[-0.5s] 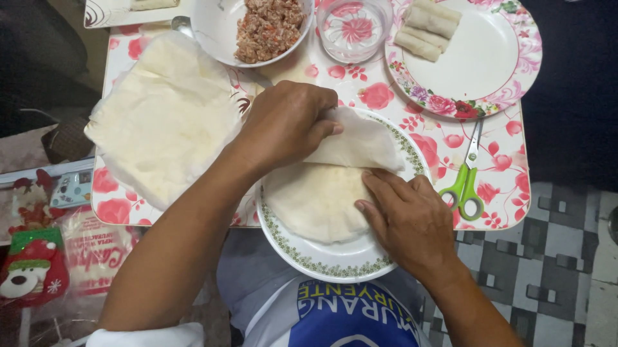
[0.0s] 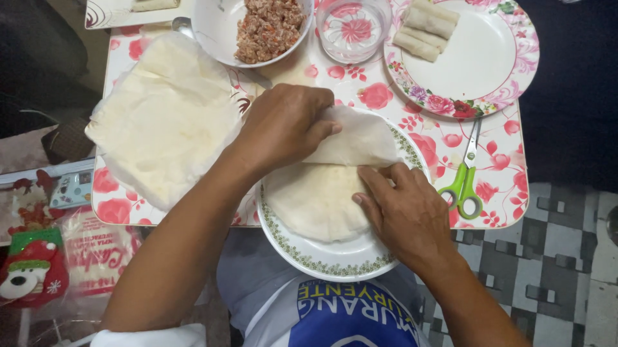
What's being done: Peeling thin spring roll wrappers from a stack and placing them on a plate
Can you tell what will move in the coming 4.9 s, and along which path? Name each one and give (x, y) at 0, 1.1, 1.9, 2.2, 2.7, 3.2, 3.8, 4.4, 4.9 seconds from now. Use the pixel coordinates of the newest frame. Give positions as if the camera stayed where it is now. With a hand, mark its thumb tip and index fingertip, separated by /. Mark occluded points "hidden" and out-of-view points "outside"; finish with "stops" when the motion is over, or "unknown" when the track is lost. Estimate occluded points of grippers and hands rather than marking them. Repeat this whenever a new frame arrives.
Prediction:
thin translucent spring roll wrapper: (355, 141) (370, 151) (353, 162) (341, 161) (343, 171) (356, 197) (362, 199) (360, 198) (354, 197)
left hand: (328, 127)/(329, 114) (350, 137)/(352, 129) (302, 126)/(288, 109) (303, 126)/(293, 103) (310, 142)/(316, 131) (340, 184)/(342, 184) (338, 213)/(339, 217) (326, 228)/(332, 236) (331, 215)/(332, 210)
right hand: (361, 193)/(362, 172) (367, 191)/(373, 178) (382, 182)/(395, 184) (389, 203)/(381, 194) (382, 214)/(382, 200) (379, 222)/(395, 204) (375, 229)/(380, 211) (376, 226)/(381, 235) (377, 212)/(378, 199)

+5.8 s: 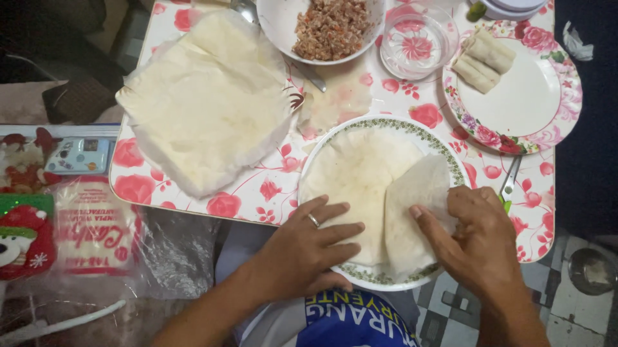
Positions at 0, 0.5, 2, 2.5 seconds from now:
thin translucent spring roll wrapper: (415, 212) (434, 191) (442, 176) (441, 176)
white plate with green patterned rim: (384, 202) (401, 191) (397, 186) (397, 186)
stack of round spring roll wrappers: (367, 195) (384, 189) (393, 192) (393, 192)
left hand: (357, 291)/(355, 254) (419, 310)/(404, 267) (373, 171)/(379, 171) (371, 172)/(382, 169)
right hand: (415, 211)/(446, 231) (445, 193)/(466, 200) (439, 166)/(473, 182) (441, 165)/(470, 181)

